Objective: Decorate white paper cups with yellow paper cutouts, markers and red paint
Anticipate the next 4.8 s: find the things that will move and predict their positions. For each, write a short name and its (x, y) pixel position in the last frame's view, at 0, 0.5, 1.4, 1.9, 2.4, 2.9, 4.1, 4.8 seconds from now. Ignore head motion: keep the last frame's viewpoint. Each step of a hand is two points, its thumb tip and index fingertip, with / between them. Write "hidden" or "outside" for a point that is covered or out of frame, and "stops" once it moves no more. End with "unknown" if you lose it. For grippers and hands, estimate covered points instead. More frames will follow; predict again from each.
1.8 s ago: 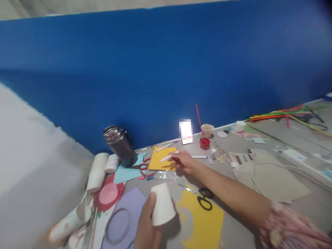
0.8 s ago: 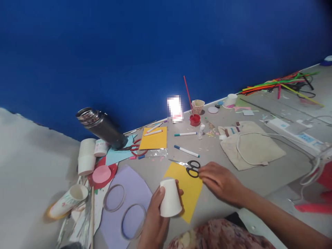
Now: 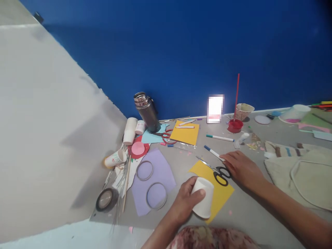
white paper cup: (203, 197) (203, 191) (204, 180) (203, 179) (198, 175) (197, 170) stops
white marker with blue end: (220, 138) (220, 138) (220, 138) (215, 137) (216, 137) (220, 161) (250, 170) (256, 170)
teal marker cap: (209, 136) (209, 136) (209, 136) (209, 137) (206, 133) (208, 155) (202, 189) hidden
left hand: (207, 190)/(207, 186) (206, 184)/(207, 181) (208, 176)/(206, 169) (207, 180)/(204, 168) (202, 183)/(197, 166) (200, 179)/(193, 159) (201, 190)/(206, 186) (185, 174)/(188, 155)
right hand: (224, 161)/(220, 159) (224, 159)/(222, 159) (238, 139)/(235, 140) (219, 138)/(218, 140) (215, 137)/(216, 141) (220, 156)/(221, 166) (252, 166)/(241, 175) (257, 175)/(248, 164)

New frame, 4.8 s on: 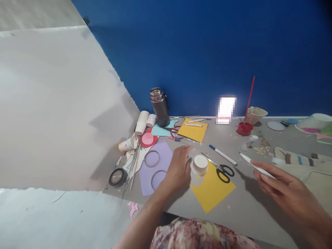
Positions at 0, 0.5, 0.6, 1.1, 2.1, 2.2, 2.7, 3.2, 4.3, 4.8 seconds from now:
white paper cup: (200, 165) (200, 165) (201, 165) (199, 140) (205, 153) (205, 153) (204, 153) (206, 155) stops
white marker with blue end: (259, 169) (259, 149) (252, 147) (237, 148) (234, 145) (235, 146) (237, 153) (237, 157) (233, 162) (234, 161)
left hand: (189, 165)/(194, 148) (204, 173)/(196, 155) (203, 171)/(198, 157) (200, 140)/(197, 135) (200, 145)/(204, 147) (201, 145)/(205, 147) (199, 143)/(207, 146) (201, 144)/(210, 147) stops
right hand: (259, 174)/(252, 163) (259, 145)/(251, 147) (253, 141)/(246, 147) (246, 140)/(233, 147) (234, 141)/(232, 146) (233, 142)/(233, 147) (235, 151)/(234, 152) (232, 156)/(231, 157) (227, 161)/(225, 162) (227, 159)/(226, 160)

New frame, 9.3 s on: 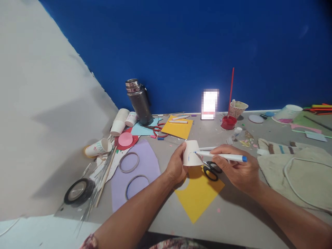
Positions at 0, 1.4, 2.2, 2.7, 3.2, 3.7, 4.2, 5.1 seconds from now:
white marker with blue end: (221, 156) (223, 161) (219, 164) (219, 163) (219, 161) (221, 157) (223, 157) (225, 156)
right hand: (215, 154)/(212, 156) (217, 158)/(214, 163) (214, 163)/(209, 166) (213, 162)/(209, 165) (212, 160)/(209, 162) (214, 156)/(211, 158) (217, 154)/(213, 156) (218, 152)/(215, 156)

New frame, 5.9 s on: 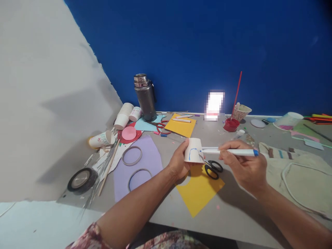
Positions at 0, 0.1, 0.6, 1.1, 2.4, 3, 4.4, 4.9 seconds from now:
left hand: (188, 138)/(199, 141) (188, 138)/(199, 142) (191, 138)/(200, 144) (191, 138)/(201, 144) (191, 137)/(199, 143) (194, 139)/(196, 143) stops
right hand: (222, 149)/(220, 152) (220, 149)/(219, 153) (219, 149)/(218, 153) (221, 149)/(220, 153) (222, 150)/(221, 156) (223, 150)/(220, 155) (219, 153)/(217, 159) (220, 154)/(218, 160)

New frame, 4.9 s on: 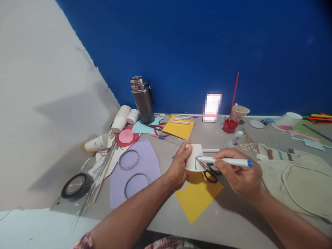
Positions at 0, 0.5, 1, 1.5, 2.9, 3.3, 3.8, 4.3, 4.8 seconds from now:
white paper cup: (195, 158) (195, 158) (195, 158) (191, 154) (189, 154) (187, 152) (189, 152) stops
white marker with blue end: (225, 161) (226, 159) (229, 158) (230, 155) (212, 102) (214, 110) (230, 153) (216, 162) (220, 167)
left hand: (193, 144)/(194, 147) (193, 144)/(195, 147) (192, 143)/(195, 147) (185, 142)/(193, 146) (183, 142)/(191, 148) (182, 140)/(189, 145) (184, 139)/(189, 144) stops
right hand: (217, 158)/(216, 164) (219, 156)/(217, 161) (222, 155)/(220, 160) (224, 152)/(221, 159) (208, 103)/(214, 99) (209, 110)/(210, 119) (230, 150)/(220, 153) (212, 163)/(208, 163) (216, 164)/(212, 166)

